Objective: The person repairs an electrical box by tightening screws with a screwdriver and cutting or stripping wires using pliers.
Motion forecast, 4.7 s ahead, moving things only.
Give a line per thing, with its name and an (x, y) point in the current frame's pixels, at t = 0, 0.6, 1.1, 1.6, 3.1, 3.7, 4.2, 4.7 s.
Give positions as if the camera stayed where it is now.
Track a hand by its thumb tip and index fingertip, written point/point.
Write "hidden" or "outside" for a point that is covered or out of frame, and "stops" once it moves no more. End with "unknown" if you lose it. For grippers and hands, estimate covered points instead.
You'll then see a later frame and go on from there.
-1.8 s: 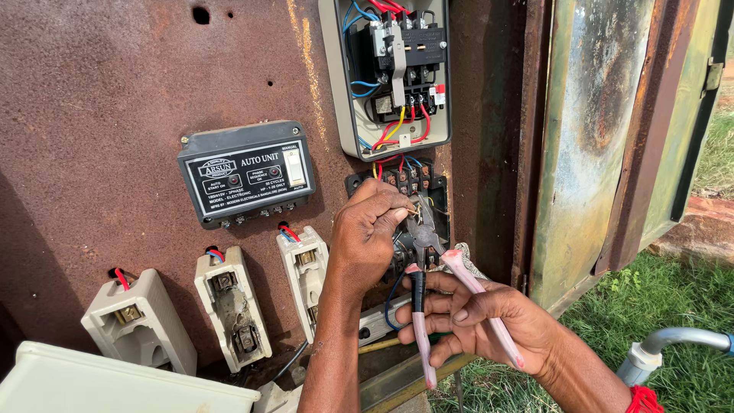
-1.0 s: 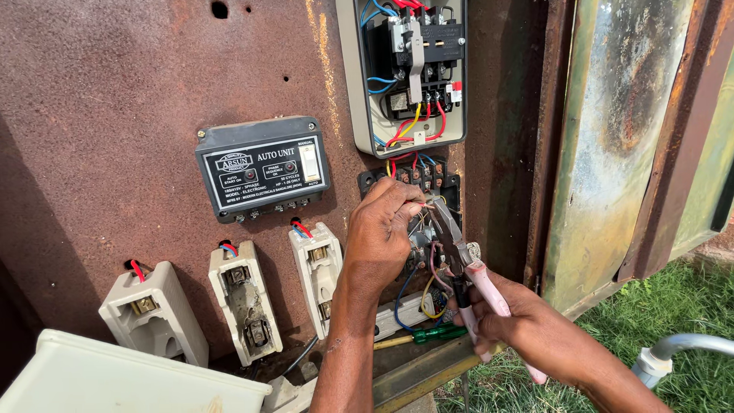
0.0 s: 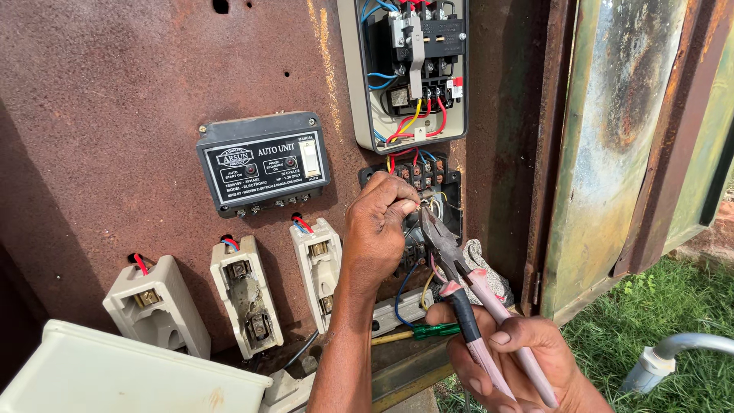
pink-handled pliers: (470, 293) (471, 262) (474, 285) (478, 263) (473, 260) (489, 264) (475, 268) (491, 286)
right hand: (479, 348)/(425, 310) (483, 307)/(487, 236) (464, 320)/(429, 291) (495, 316)/(493, 245) (503, 302)/(502, 239) (507, 320)/(501, 263) (499, 314)/(506, 263) (492, 333)/(476, 291)

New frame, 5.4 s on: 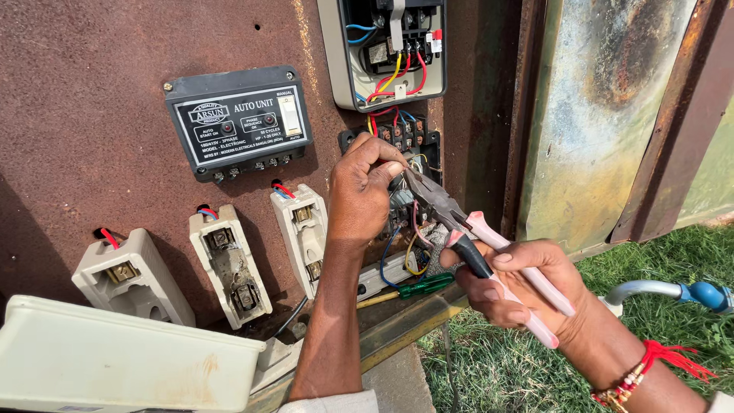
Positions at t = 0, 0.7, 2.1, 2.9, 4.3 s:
pink-handled pliers: (473, 239) (465, 229) (463, 242) (424, 278) (384, 294)
short red wire: (397, 163) (397, 164) (396, 165) (380, 161) (386, 157)
right hand: (455, 282)/(429, 252) (486, 268)/(488, 197) (460, 280)/(437, 265) (462, 305)/(436, 277) (445, 272)/(433, 268)

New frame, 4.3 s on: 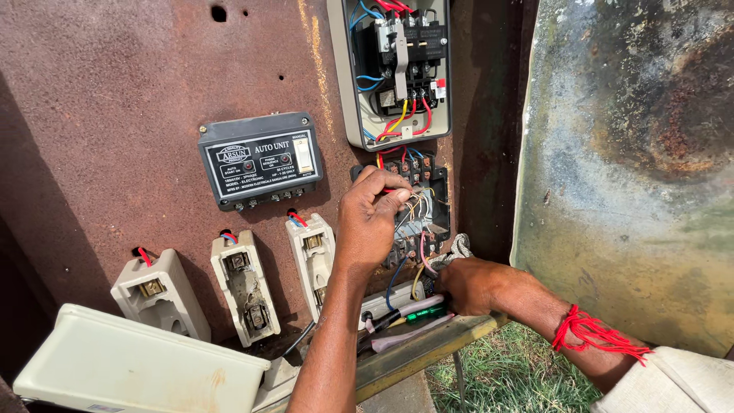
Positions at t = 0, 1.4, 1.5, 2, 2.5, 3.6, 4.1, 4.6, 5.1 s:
green-handled screwdriver: (411, 318) (524, 210) (521, 221) (511, 231) (518, 234) (518, 239) (519, 239) (516, 249) (578, 175)
short red wire: (392, 190) (414, 154) (415, 156) hidden hidden hidden hidden hidden hidden
left hand: (406, 194)/(408, 192) (397, 179)/(406, 144) (400, 185)/(406, 145) (403, 170)/(404, 144) (402, 179)/(400, 154) (410, 170)/(408, 155) (414, 173)/(407, 162) (419, 162)/(414, 151) (415, 161)/(411, 154)
right hand: (456, 303)/(445, 299) (509, 173)/(489, 169) (500, 182)/(481, 180) (487, 202)/(467, 203) (492, 203)/(466, 204) (492, 214)/(464, 214) (491, 217)/(465, 216) (491, 218)/(475, 211) (562, 185)/(581, 170)

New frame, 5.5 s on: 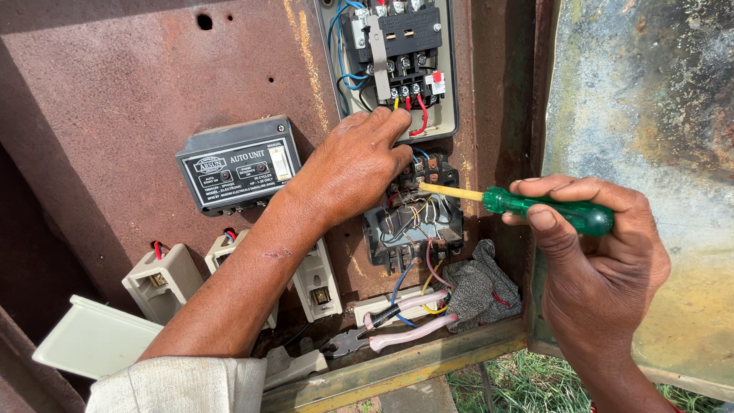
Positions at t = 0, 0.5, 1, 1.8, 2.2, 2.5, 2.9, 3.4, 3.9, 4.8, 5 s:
green-handled screwdriver: (505, 202) (504, 197) (496, 212) (479, 215) (474, 217) (456, 221) (463, 213) (459, 204) (467, 209) (438, 202) (440, 203)
left hand: (403, 168)/(400, 159) (402, 169)/(397, 163) (399, 168)/(397, 161) (399, 167)/(401, 159) (398, 167)/(401, 160) (398, 168)/(404, 158) (399, 166)/(398, 159) (397, 169)/(400, 160) (399, 167)/(399, 160) (395, 209)/(411, 172) (430, 238)/(418, 185)
right hand: (540, 208)/(564, 192) (541, 200)/(567, 189) (515, 229)/(555, 219) (480, 237)/(525, 223) (485, 243)/(526, 216) (494, 263)/(479, 229) (477, 239)/(522, 246) (485, 220)/(509, 205) (471, 236)/(513, 229) (471, 236)/(485, 214) (471, 233)/(493, 213)

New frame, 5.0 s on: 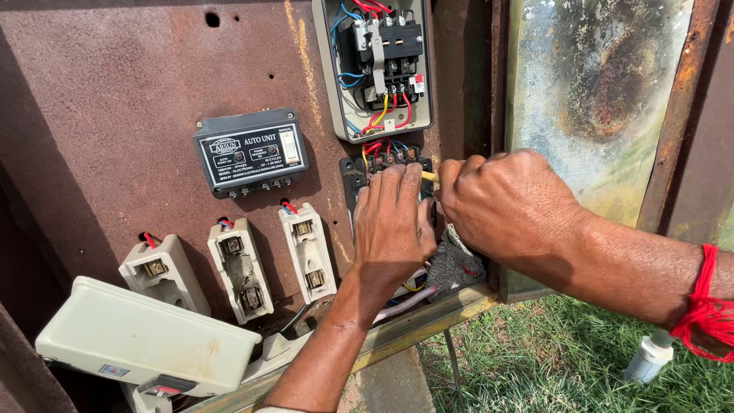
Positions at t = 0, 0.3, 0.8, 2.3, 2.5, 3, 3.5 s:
green-handled screwdriver: (436, 178) (434, 182) (427, 197) hidden hidden hidden hidden
left hand: (424, 209)/(416, 166) (462, 222)/(421, 163) (453, 164)/(435, 167) (447, 166)/(435, 150) (428, 154)/(414, 147) (428, 166)/(419, 158) (425, 173)/(415, 157)
right hand: (462, 197)/(476, 181) (443, 203)/(465, 177) (417, 157)/(434, 190) (477, 84)/(456, 154) (374, 120)/(405, 166) (436, 87)/(428, 145) (375, 121)/(415, 165)

